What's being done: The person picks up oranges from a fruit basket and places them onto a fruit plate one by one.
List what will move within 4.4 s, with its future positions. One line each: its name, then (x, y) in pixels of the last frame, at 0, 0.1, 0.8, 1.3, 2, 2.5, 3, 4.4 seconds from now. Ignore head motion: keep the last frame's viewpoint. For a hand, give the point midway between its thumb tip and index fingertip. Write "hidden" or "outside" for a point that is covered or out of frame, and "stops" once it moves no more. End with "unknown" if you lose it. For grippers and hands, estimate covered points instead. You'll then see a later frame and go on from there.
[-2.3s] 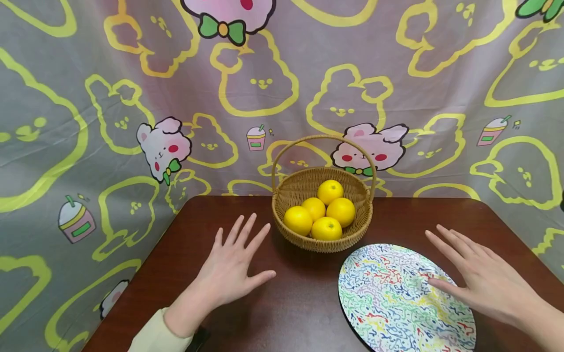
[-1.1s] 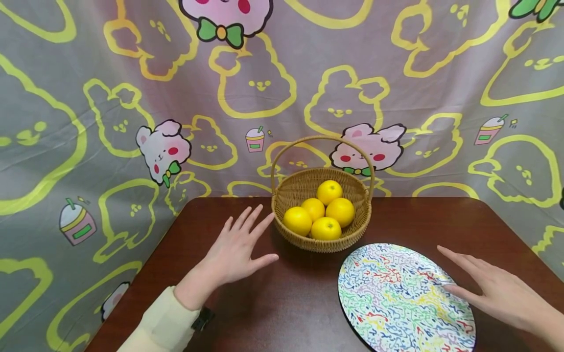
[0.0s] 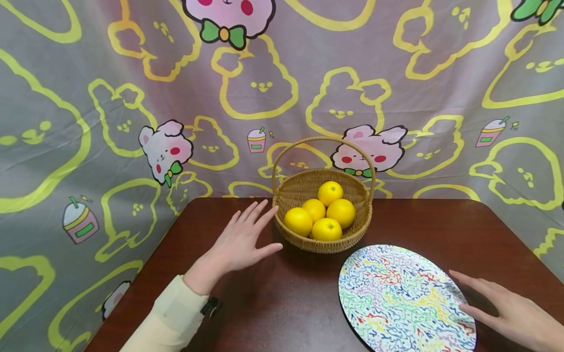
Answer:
right hand: (455, 289) (455, 290) (453, 299) stops

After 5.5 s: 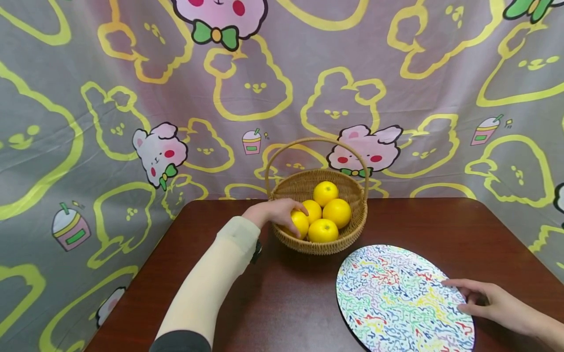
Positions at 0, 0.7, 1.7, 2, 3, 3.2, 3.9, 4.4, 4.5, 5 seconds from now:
yellow orange: (296, 224) (296, 225) (298, 217) (297, 211) (312, 209) (318, 211) (344, 223) (361, 234) (364, 236) (376, 244)
left hand: (305, 226) (303, 227) (305, 217) (303, 210) (316, 203) (322, 205) (346, 218) (363, 229) (367, 231) (379, 240)

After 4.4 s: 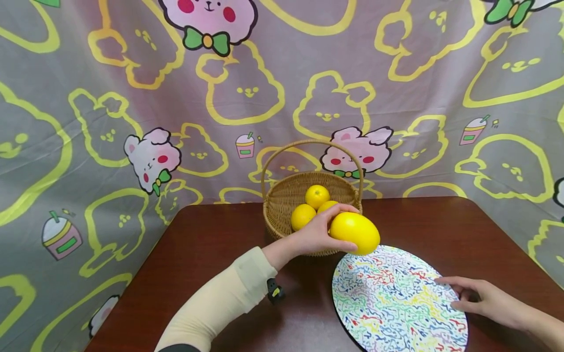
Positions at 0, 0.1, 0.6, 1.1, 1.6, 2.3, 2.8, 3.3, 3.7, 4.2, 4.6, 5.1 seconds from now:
yellow orange: (354, 234) (357, 236) (369, 243) (380, 250) (385, 257) (388, 260) (387, 259) (385, 258) (385, 258) (386, 260) (386, 262) (386, 265)
left hand: (357, 229) (360, 231) (373, 239) (383, 247) (389, 254) (393, 258) (392, 257) (390, 256) (391, 258) (393, 260) (393, 260) (397, 261)

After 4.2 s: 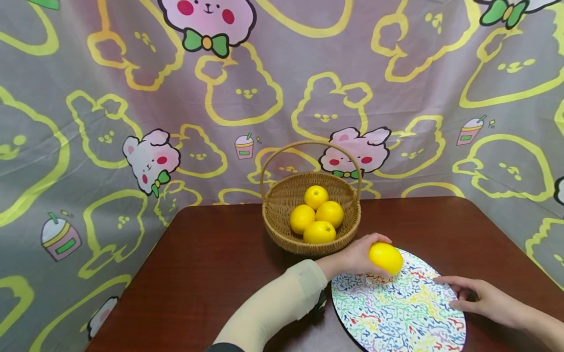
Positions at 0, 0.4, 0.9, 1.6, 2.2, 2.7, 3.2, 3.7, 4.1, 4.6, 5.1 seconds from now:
left hand: (392, 259) (392, 260) (396, 261) (398, 262) (400, 262) (401, 264) (384, 250) (353, 232) (333, 216) (318, 213) (315, 216)

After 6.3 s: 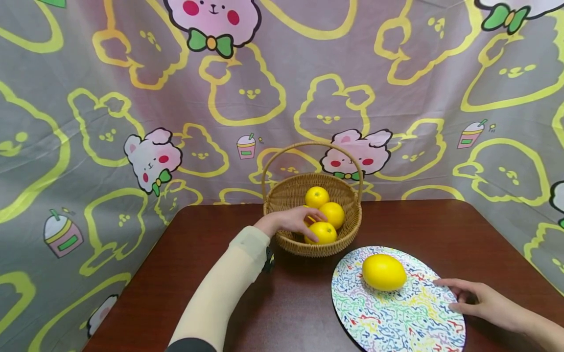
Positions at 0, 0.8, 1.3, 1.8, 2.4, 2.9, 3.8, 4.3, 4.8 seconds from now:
yellow orange: (321, 234) (324, 238) (324, 239) (324, 240) (321, 234) (320, 233) (315, 226) (315, 222) (317, 221)
left hand: (323, 232) (326, 237) (326, 238) (328, 242) (325, 235) (323, 234) (321, 226) (321, 221) (322, 219)

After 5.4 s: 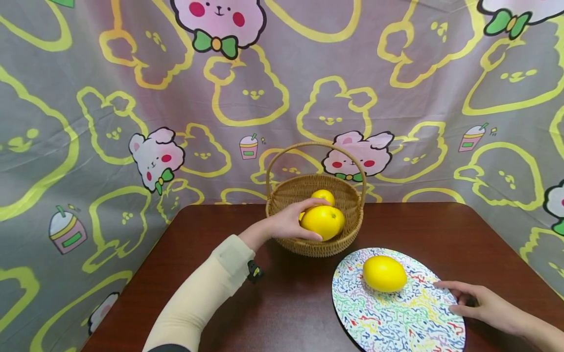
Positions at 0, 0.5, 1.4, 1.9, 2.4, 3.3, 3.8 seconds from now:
yellow orange: (323, 223) (330, 230) (343, 248) (352, 261) (355, 277) (356, 289) (355, 289)
left hand: (327, 221) (336, 229) (348, 249) (357, 262) (360, 278) (361, 292) (360, 292)

